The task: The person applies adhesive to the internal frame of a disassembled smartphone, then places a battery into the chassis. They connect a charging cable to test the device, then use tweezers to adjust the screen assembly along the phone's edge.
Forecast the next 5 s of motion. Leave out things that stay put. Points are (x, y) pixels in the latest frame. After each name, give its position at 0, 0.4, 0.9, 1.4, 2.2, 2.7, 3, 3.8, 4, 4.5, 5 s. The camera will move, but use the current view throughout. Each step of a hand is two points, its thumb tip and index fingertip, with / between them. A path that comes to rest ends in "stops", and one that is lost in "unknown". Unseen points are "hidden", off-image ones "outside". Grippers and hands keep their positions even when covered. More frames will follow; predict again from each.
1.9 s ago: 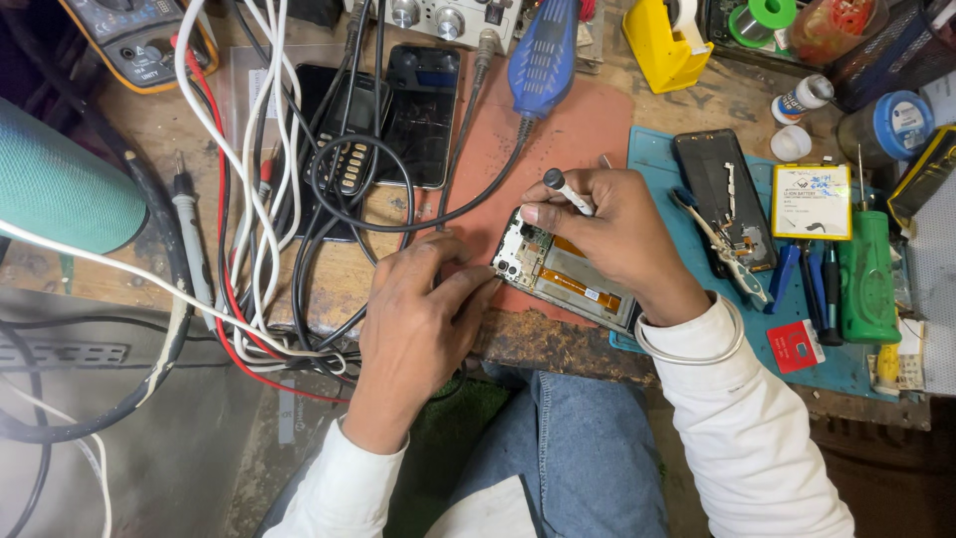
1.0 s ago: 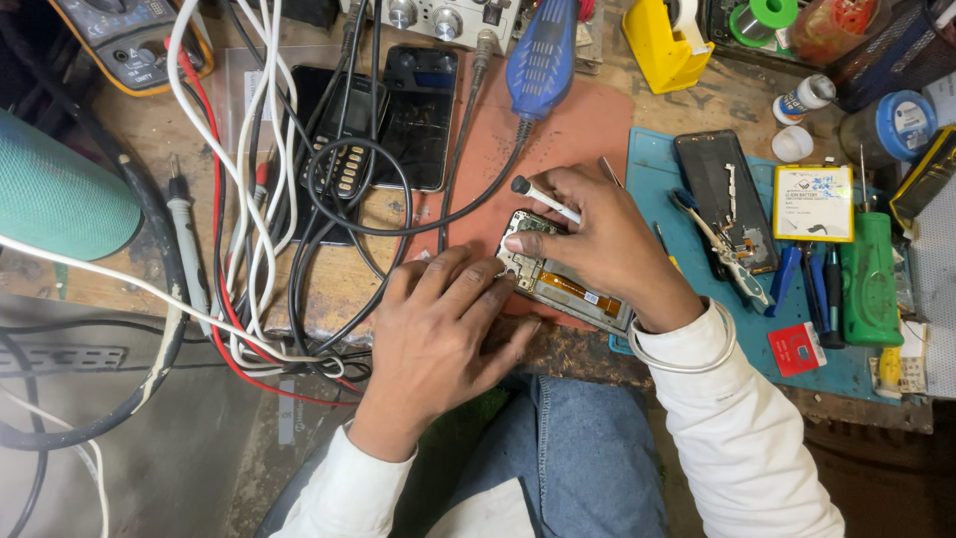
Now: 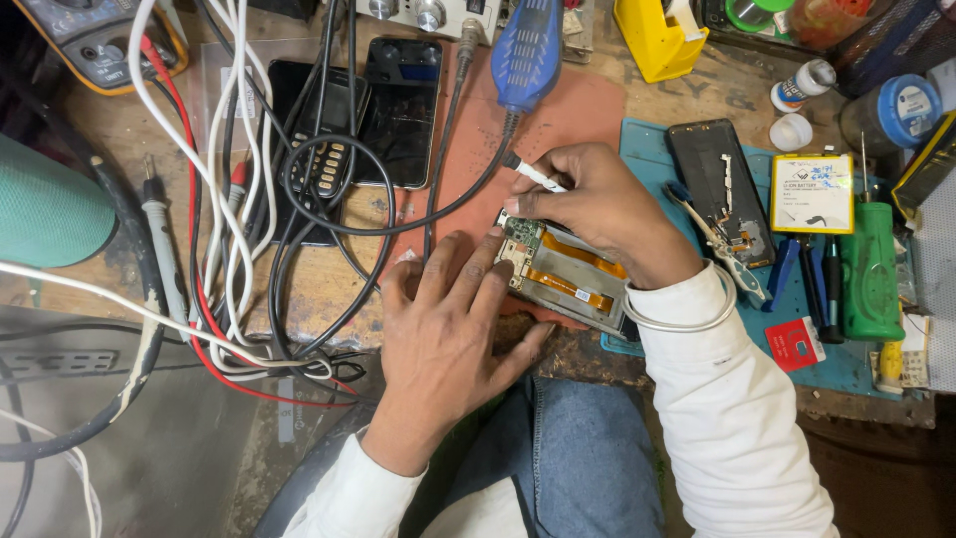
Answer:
opened smartphone chassis with orange flex cables: (568, 272) (556, 274) (549, 282) (545, 273) (541, 262) (544, 275) (543, 278) (515, 280) (513, 277) (515, 282) (507, 280)
white precision screwdriver with black cap: (550, 182) (553, 171) (533, 184) (531, 186) (526, 193) (532, 209) (531, 208) (505, 197) (504, 195) (504, 200) (491, 202)
left hand: (542, 330)/(502, 261) (528, 333)/(482, 261) (520, 340)/(476, 265) (499, 337)/(473, 260) (470, 279)/(474, 247) (479, 288)/(460, 245) (481, 290)/(457, 256) (446, 295)/(422, 255) (440, 294)/(416, 257) (441, 295)/(419, 257) (432, 294)/(409, 258)
right hand: (516, 208)/(521, 198) (509, 195)/(508, 192) (491, 207)/(496, 190) (491, 202)/(500, 192) (486, 237)/(496, 184) (490, 246)/(492, 214) (492, 236)/(489, 210) (464, 224)/(463, 208) (461, 220)/(459, 204) (464, 225)/(460, 206) (438, 237)/(448, 200)

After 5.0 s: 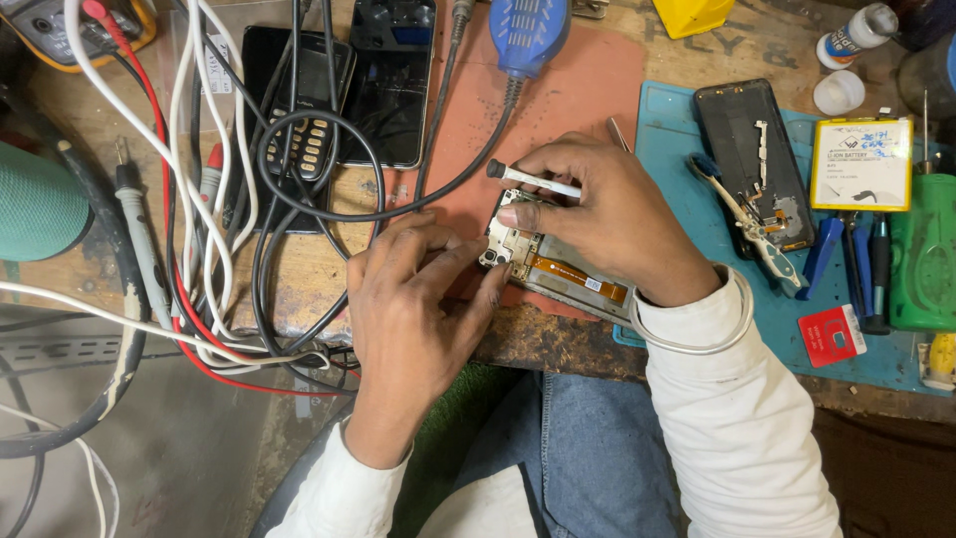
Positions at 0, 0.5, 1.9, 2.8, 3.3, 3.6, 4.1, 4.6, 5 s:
opened smartphone chassis with orange flex cables: (571, 262) (553, 267) (566, 253) (528, 256) (504, 252) (510, 264) (522, 259) (521, 247) (498, 253)
white precision screwdriver with black cap: (553, 185) (531, 182) (548, 167) (511, 151) (493, 162) (505, 165) (490, 130) (531, 93) (486, 116)
left hand: (498, 276)/(477, 242) (476, 291)/(448, 260) (524, 299)/(496, 233) (482, 302)/(438, 236) (451, 297)/(412, 234) (458, 310)/(413, 244) (494, 344)/(419, 243) (487, 319)/(410, 224) (465, 320)/(394, 230)
right hand: (502, 220)/(508, 183) (477, 220)/(491, 178) (508, 172)/(516, 155) (451, 174)/(472, 153) (447, 178)/(449, 146) (452, 176)/(467, 168) (466, 170)/(473, 160) (483, 117)/(489, 123) (446, 146)/(449, 125)

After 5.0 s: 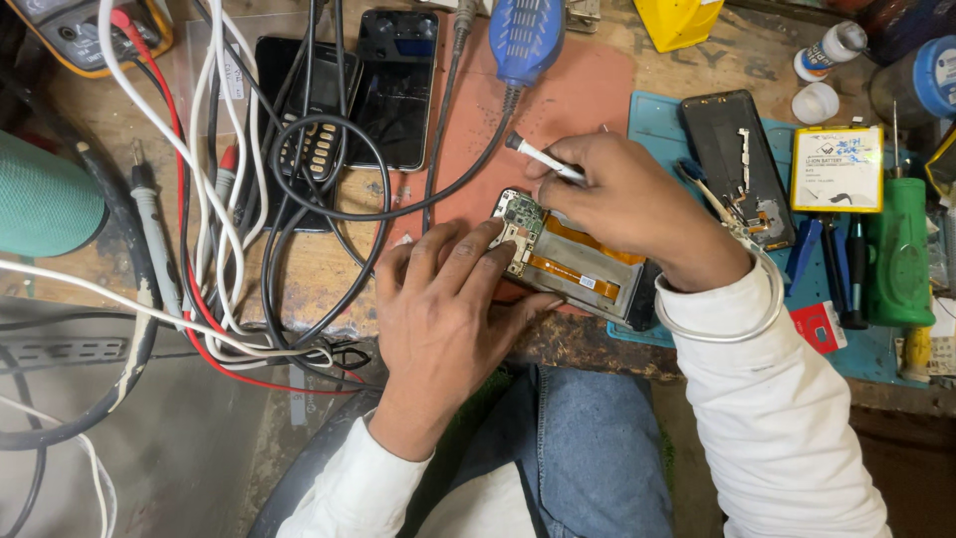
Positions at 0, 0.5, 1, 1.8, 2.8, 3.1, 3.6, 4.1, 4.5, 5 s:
opened smartphone chassis with orange flex cables: (571, 259) (568, 259) (564, 265) (581, 265) (579, 291) (580, 296) (605, 274) stops
white precision screwdriver with black cap: (560, 167) (526, 145) (557, 166) (619, 151) (595, 186) (587, 196) (586, 186) (586, 187) (579, 164) outside
left hand: (551, 302)/(507, 244) (536, 305)/(489, 249) (520, 304)/(485, 249) (508, 317)/(486, 282) (506, 313)/(496, 306) (501, 307)/(498, 288) (550, 299)/(530, 249) (578, 304)/(536, 241) (543, 382)/(531, 240) (542, 364)/(538, 249)
right hand: (535, 188)/(530, 171) (523, 175)/(525, 204) (497, 219)/(497, 200) (547, 211)/(544, 195) (528, 246)/(529, 235) (524, 256)/(523, 240) (539, 227)/(538, 212) (540, 221)/(553, 202) (530, 218)/(543, 173) (901, 167)/outside

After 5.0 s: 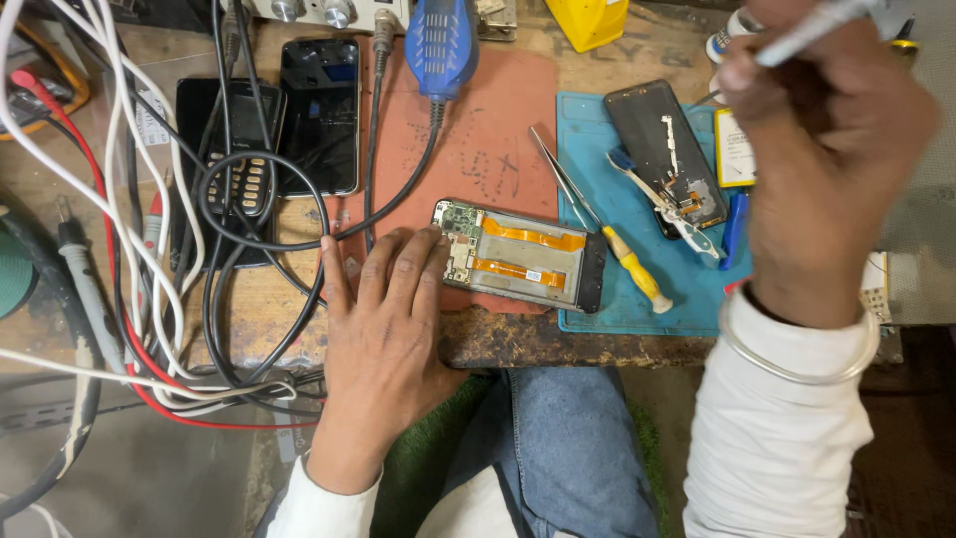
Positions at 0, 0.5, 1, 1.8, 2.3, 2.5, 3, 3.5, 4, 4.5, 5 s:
opened smartphone chassis with orange flex cables: (517, 256) (521, 261) (526, 266) (535, 256) (536, 258) (536, 259) (539, 257) stops
white precision screwdriver with black cap: (799, 37) (786, 158) (782, 166) (554, 153) (552, 158) (552, 158) (555, 157) (519, 167) (520, 166) (523, 160) (526, 161)
left hand: (465, 355)/(438, 239) (481, 356)/(445, 247) (487, 358)/(454, 252) (491, 346)/(480, 246) (489, 347)/(482, 245) (488, 349)/(481, 244) (494, 343)/(488, 244) (496, 331)/(491, 240) stops
right hand: (750, 115)/(814, 34) (761, 175)/(878, 129) (749, 175)/(862, 135) (526, 168)/(604, 99) (526, 170)/(602, 101) (528, 169)/(603, 106) (532, 168)/(605, 109) (508, 186)/(545, 127) (505, 189)/(544, 120) (504, 185)/(537, 120) (505, 185)/(544, 107)

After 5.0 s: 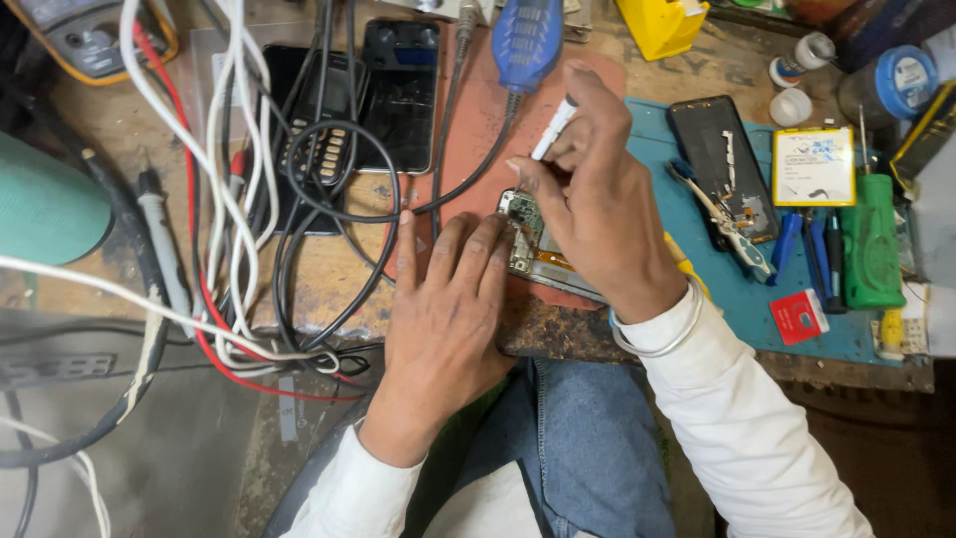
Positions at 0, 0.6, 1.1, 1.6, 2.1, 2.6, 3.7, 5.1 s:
opened smartphone chassis with orange flex cables: (559, 253) (557, 251) (567, 255) (569, 255) (575, 253) (582, 253) (572, 247) (588, 257)
white precision screwdriver with black cap: (550, 136) (549, 150) (870, 194) (846, 202) (846, 201) (758, 201) (581, 224) (530, 248)
left hand: (498, 335)/(506, 226) (496, 349)/(495, 229) (510, 348)/(497, 231) (514, 352)/(500, 234) (516, 370)/(496, 232) (506, 294)/(501, 236) (507, 286)/(506, 237) (519, 280)/(511, 245)
right hand: (522, 166)/(580, 68) (522, 190)/(601, 92) (815, 227)/outside (800, 230)/(929, 190) (798, 230)/(930, 190) (708, 226)/(850, 178) (549, 247)/(639, 187) (514, 262)/(558, 207)

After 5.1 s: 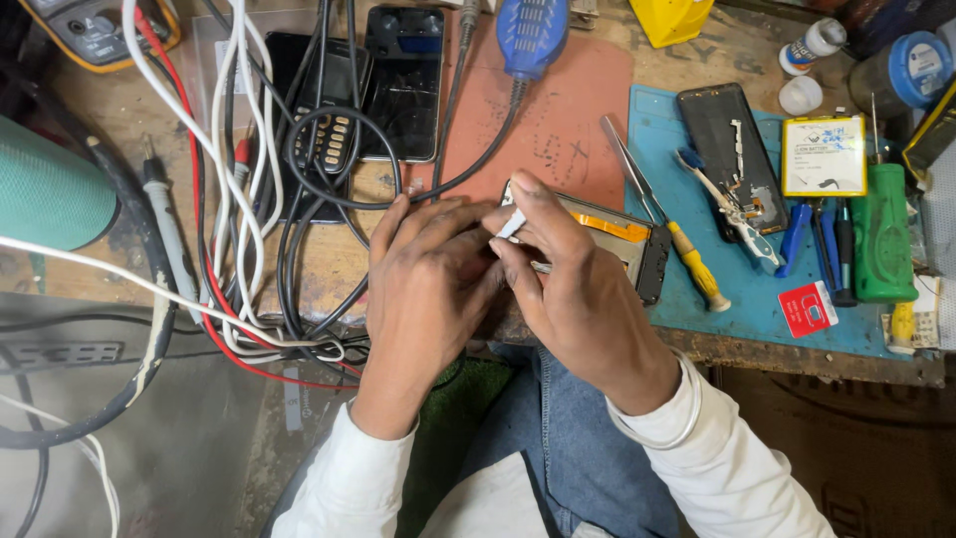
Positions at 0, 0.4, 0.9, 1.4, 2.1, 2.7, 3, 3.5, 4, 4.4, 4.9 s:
opened smartphone chassis with orange flex cables: (583, 239) (578, 240) (575, 240) (571, 246) (559, 242) (549, 235) (548, 235) (569, 241) (568, 241) stops
white precision screwdriver with black cap: (512, 226) (734, 201) (637, 236) (614, 302) (568, 287) (537, 278) (550, 280) (865, 160) (930, 160) (670, 251) (653, 250)
white phone battery with yellow edges: (823, 155) (823, 155) (823, 155) (823, 155) (823, 155) (823, 155) (823, 155) (811, 146) (837, 101) (579, 248) (572, 250)
left hand: (504, 266)/(495, 226) (519, 273)/(496, 223) (532, 296)/(511, 232) (530, 296)/(504, 232) (526, 302)/(502, 233) (520, 357)/(512, 233) (496, 348)/(515, 231) (509, 346)/(527, 225) (507, 348)/(525, 226) (512, 352)/(519, 227) (544, 332)/(512, 229)
right hand: (495, 244)/(542, 173) (677, 212)/(773, 138) (598, 293)/(632, 210) (590, 317)/(594, 270) (561, 311)/(537, 254) (549, 326)/(529, 248) (556, 308)/(535, 243) (797, 169)/(849, 186) (864, 144)/(875, 128) (619, 240)/(616, 220) (606, 244)/(616, 224)

